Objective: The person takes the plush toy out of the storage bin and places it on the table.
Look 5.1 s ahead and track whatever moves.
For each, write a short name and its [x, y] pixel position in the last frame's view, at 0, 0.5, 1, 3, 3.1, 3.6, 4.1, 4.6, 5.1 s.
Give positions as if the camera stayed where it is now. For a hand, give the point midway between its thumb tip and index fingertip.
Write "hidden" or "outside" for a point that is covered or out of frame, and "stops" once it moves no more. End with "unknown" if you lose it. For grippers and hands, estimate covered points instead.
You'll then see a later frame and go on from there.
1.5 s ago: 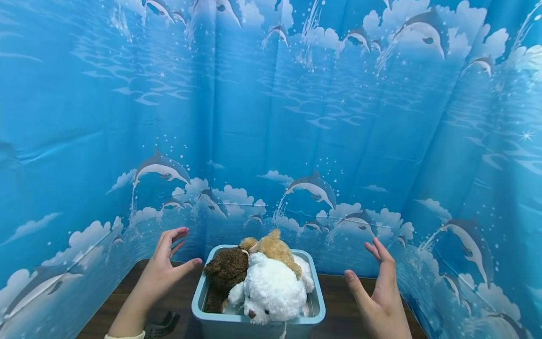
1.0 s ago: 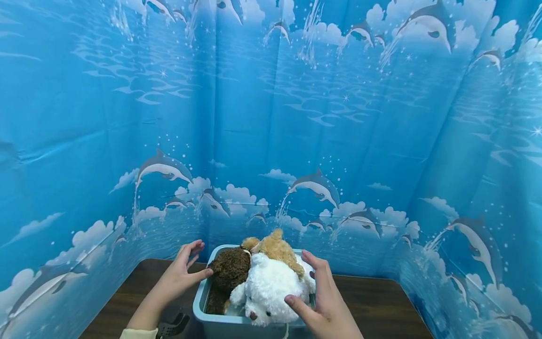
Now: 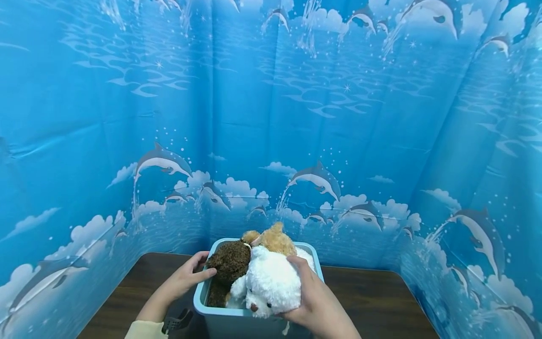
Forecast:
white teddy bear in blue shirt: [268, 282] [268, 278] [270, 272] [400, 246] [408, 245] [421, 254] [408, 270] [415, 277] [422, 285]
right hand: [274, 282] [272, 282] [282, 276] [420, 265] [426, 261] [435, 261] [422, 269] [431, 277] [445, 292]

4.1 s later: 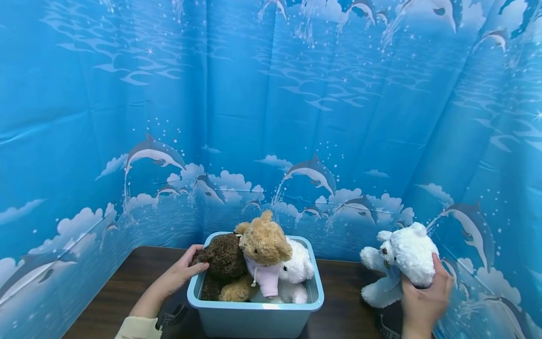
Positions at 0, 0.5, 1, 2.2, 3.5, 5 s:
white teddy bear in blue shirt: [401, 264] [408, 271] [414, 278] [410, 281] stops
right hand: [415, 263] [424, 270] [436, 285] [433, 308] [451, 287] [297, 232]

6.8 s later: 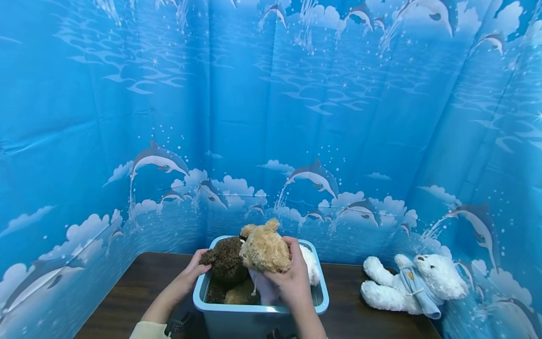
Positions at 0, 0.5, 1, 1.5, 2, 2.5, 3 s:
tan teddy bear in pink shirt: [263, 261] [272, 255] [292, 248] [297, 245] [311, 246] [332, 254] [375, 270]
right hand: [262, 255] [276, 248] [306, 247] [321, 247] [339, 245] [363, 253] [407, 270]

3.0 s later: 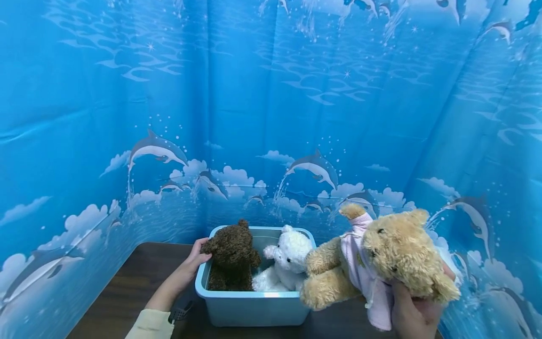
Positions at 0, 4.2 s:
tan teddy bear in pink shirt: [374, 263] [432, 323]
right hand: [407, 263] [422, 307]

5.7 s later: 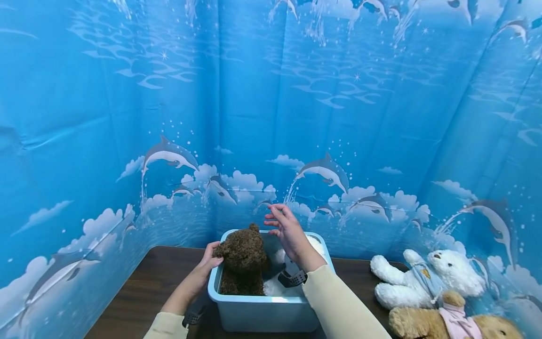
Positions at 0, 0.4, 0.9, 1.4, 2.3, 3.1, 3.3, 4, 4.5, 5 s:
dark brown teddy bear: [242, 260] [242, 260] [241, 261] [242, 259] [253, 248] [277, 214] [287, 219] [340, 221] [391, 235] [410, 246]
right hand: [263, 209] [240, 236] [240, 249] [242, 250] [255, 225] [296, 202] [306, 207] [365, 220] [434, 245] [444, 247]

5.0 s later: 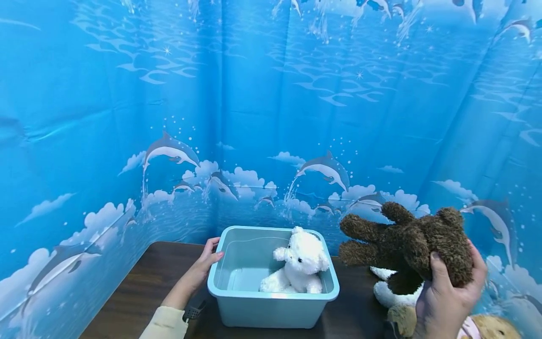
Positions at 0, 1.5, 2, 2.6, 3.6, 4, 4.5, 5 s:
dark brown teddy bear: [410, 245] [367, 271] [370, 273] [369, 272] [375, 267] stops
right hand: [444, 246] [386, 253] [392, 258] [390, 257] [340, 217] [302, 224] [291, 241] [288, 249]

